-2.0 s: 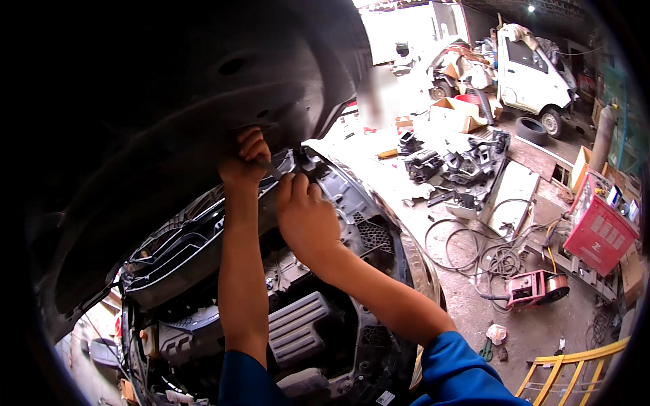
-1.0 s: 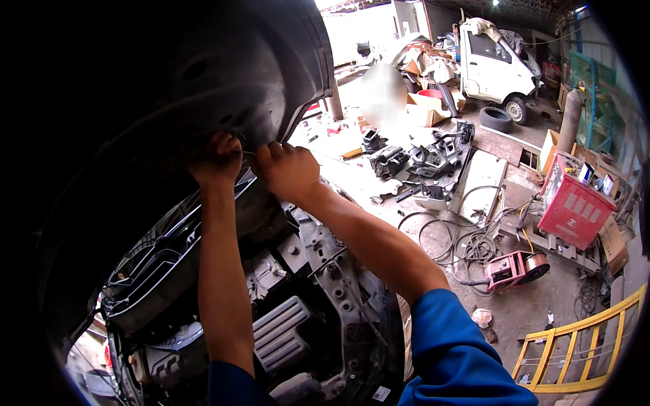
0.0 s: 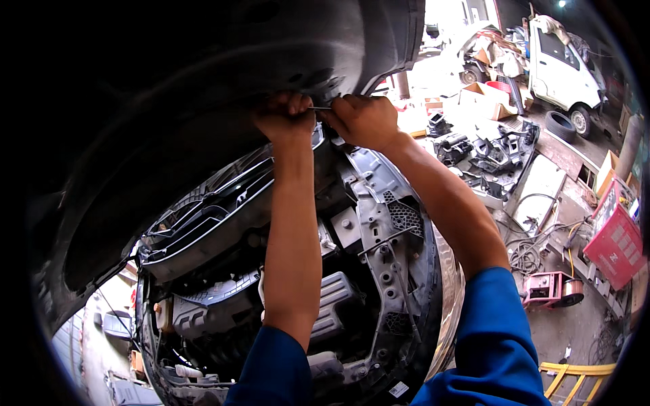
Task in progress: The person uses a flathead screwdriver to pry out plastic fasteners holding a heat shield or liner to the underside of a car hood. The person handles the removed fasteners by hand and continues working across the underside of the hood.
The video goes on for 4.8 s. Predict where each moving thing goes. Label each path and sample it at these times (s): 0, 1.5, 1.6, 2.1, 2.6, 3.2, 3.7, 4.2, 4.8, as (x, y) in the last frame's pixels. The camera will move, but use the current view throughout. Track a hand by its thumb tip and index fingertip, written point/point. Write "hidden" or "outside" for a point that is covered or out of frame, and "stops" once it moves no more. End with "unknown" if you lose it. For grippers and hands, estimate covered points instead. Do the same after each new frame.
flat metal pry tool with blue handle: (325, 109) (343, 161) (337, 169) (336, 163) (339, 169) (340, 159) (340, 157) (324, 163) (325, 166)
dark T-handle socket wrench: (402, 281) (402, 281) (402, 281) (402, 281) (399, 273) (300, 187) (291, 166) (287, 173) (298, 176)
left hand: (263, 94)/(272, 97) (272, 100)/(290, 96) (270, 103)/(286, 99) (278, 109)/(295, 97) (278, 108)/(291, 101) (279, 109)/(290, 110) (263, 113)/(291, 102) (262, 111)/(290, 95) (278, 110)/(291, 93)
right hand: (326, 115)/(346, 115) (369, 197)/(374, 201) (387, 256)/(395, 248) (414, 310)/(419, 307) (417, 311)/(418, 304) (349, 236)/(351, 226) (321, 209)/(329, 214) (303, 216)/(313, 225) (355, 191)/(346, 192)

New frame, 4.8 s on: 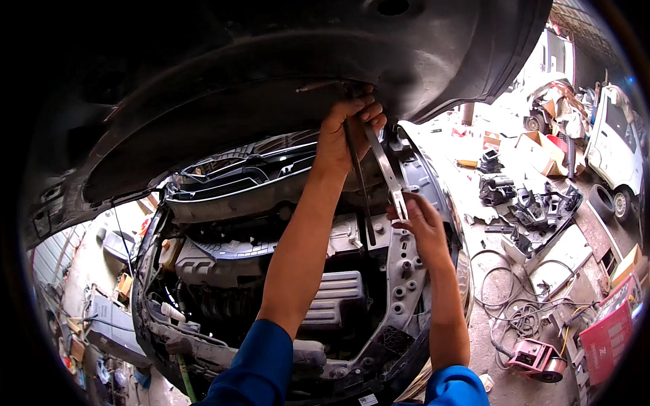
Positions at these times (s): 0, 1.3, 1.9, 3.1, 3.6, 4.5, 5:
flat metal pry tool with blue handle: (386, 171) (374, 135) (385, 126) (417, 99) (397, 124) (405, 102) (408, 96)
dark T-handle socket wrench: (357, 171) (330, 194) (318, 194) (313, 189) (316, 188) (308, 192) (327, 93)
left hand: (359, 102)/(376, 90) (334, 88)/(336, 99) (336, 83)/(334, 96) (340, 87)/(348, 96) (346, 87)/(345, 114) (338, 90)/(341, 102) (339, 92)/(337, 109)
right hand: (405, 203)/(395, 200) (392, 173)/(392, 144) (404, 146)/(404, 142) (424, 104)/(441, 100) (412, 132)/(413, 131) (405, 104)/(430, 112) (408, 99)/(431, 102)

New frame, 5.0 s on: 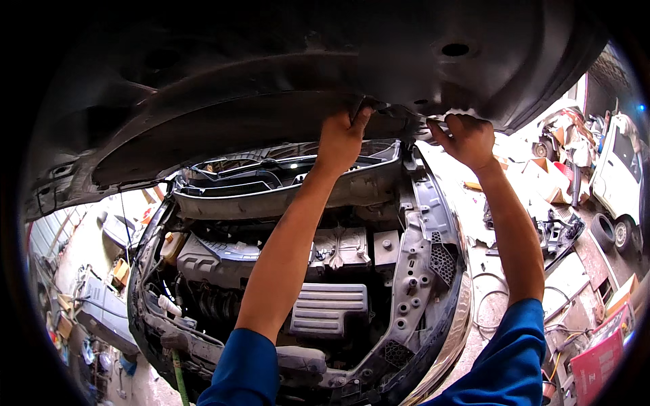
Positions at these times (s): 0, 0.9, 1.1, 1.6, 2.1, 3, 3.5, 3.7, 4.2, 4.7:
flat metal pry tool with blue handle: (432, 122) (414, 146) (403, 146) (405, 145) (417, 128) (415, 128) (414, 127) (407, 140) (409, 167) (429, 231)
dark T-handle socket wrench: (356, 110) (347, 201) (346, 198) (347, 198) (349, 140) (353, 197) (358, 199) (361, 208) (366, 229) (320, 268)
left hand: (368, 110)/(363, 126) (372, 114)/(379, 121) (369, 118)/(376, 123) (371, 115)/(382, 121) (366, 111)/(366, 122) (360, 117)/(361, 137) (359, 125)/(361, 141) (378, 181)/(385, 190) (342, 166)/(352, 183) (311, 205)/(314, 217)
right hand: (432, 124)/(452, 130) (420, 165)/(423, 168) (412, 169)/(414, 169) (414, 165)/(420, 165) (420, 133)/(438, 146) (418, 134)/(435, 143) (418, 133)/(435, 140) (413, 140)/(433, 139) (418, 172)/(433, 181) (434, 238)/(428, 253)

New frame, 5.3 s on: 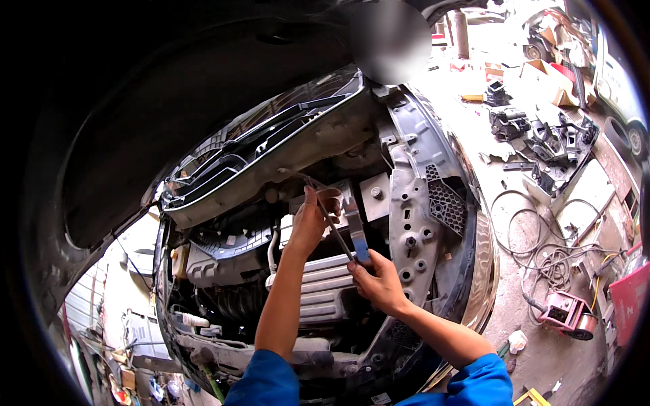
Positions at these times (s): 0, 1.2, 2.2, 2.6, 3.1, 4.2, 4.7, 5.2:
flat metal pry tool with blue handle: (356, 231) (405, 215) (392, 216) (387, 218) (380, 224) (405, 202) (342, 176) (362, 175)
dark T-handle socket wrench: (331, 223) (374, 182) (360, 194) (356, 197) (350, 205) (356, 170) (296, 141) (298, 121)
black hood insulation liner: (188, 101) (188, 101) (188, 101) (188, 101) (144, 130) (157, 145) (160, 150) (158, 141)
left hand: (310, 187)/(333, 197) (327, 191)/(329, 188) (238, 35)/(255, 61) (243, 57)/(230, 53) (234, 101)/(214, 50) (245, 98)/(230, 76) (255, 116)/(240, 106) (263, 150)/(258, 142)
right hand: (348, 264)/(353, 268) (387, 235)/(388, 239) (376, 245)/(377, 247) (373, 248)/(375, 252) (366, 254)/(371, 260) (383, 245)/(383, 246) (331, 213)/(339, 205) (375, 187)/(376, 167)

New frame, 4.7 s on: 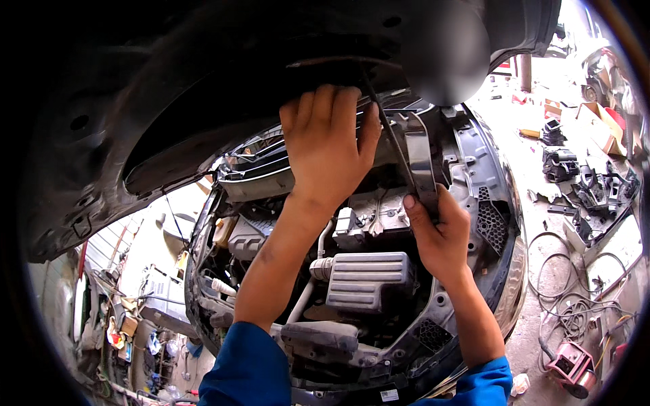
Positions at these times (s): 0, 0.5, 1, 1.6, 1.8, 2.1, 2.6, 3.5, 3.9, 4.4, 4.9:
flat metal pry tool with blue handle: (422, 173) (436, 177) (491, 157) (494, 138) (490, 125) (492, 127) (483, 210) (451, 310) (440, 322) (445, 349) hidden
dark T-handle socket wrench: (392, 137) (393, 122) (471, 131) (448, 115) (451, 101) (453, 105) (454, 209) (424, 263) (409, 283) (428, 305) (454, 294)
black hood insulation liner: (254, 117) (252, 110) (262, 112) (256, 119) (257, 118) (256, 117) (247, 114) (219, 130) (213, 141) (230, 137) (239, 131)
left hand: (369, 109)/(358, 98) (365, 137)/(363, 130) (356, 146)/(351, 145) (350, 146)/(343, 142) (352, 146)/(344, 141) (351, 145)/(346, 142) (344, 105)/(348, 84) (212, 144)/(193, 121) (228, 167)/(210, 150) (236, 172)/(218, 157) (235, 174)/(212, 156)
right hand: (409, 200)/(414, 196) (444, 189)/(448, 172) (518, 133)/(511, 119) (531, 112)/(511, 91) (530, 108)/(511, 86) (536, 114)/(514, 96) (475, 251)/(475, 252) (440, 316)/(433, 319) (424, 339)/(420, 339) (424, 362)/(423, 356) (424, 356)/(413, 352)

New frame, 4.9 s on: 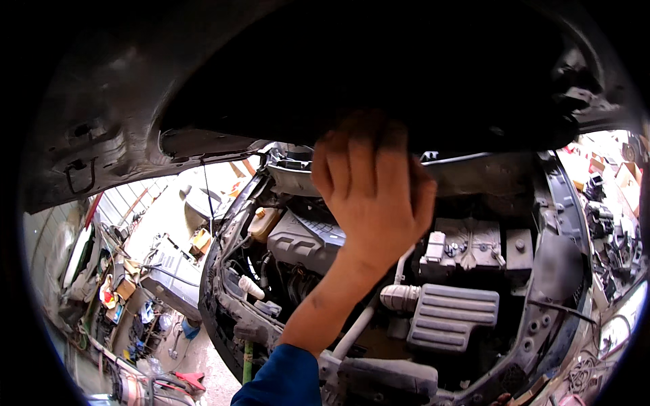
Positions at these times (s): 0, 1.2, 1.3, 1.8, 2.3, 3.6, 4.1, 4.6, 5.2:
flat metal pry tool with blue handle: hidden hidden hidden hidden hidden hidden hidden (527, 378) (564, 365)
dark T-handle socket wrench: (554, 340) (535, 307) (535, 307) (545, 313) (542, 320) (524, 351) (520, 347) (533, 346) (541, 350)
black hood insulation liner: (355, 107) (315, 122) (318, 120) (339, 122) (354, 116) (305, 108) (294, 107) (360, 86) (456, 77)
left hand: (411, 161)/(400, 118) (420, 157)/(412, 138) (421, 156)/(413, 138) (418, 166)/(414, 135) (435, 170)/(404, 132) (435, 163)/(420, 123) (440, 153)/(418, 114) (424, 122)/(412, 74) (397, 42)/(380, 2)
right hand: (514, 400)/(504, 397) (511, 387)/(499, 387) (511, 388)/(500, 387) (509, 391)/(498, 390) (506, 396)/(496, 394) (507, 390)/(497, 387) (505, 388)/(494, 387) (513, 387)/(500, 388) (551, 391)/(540, 394)

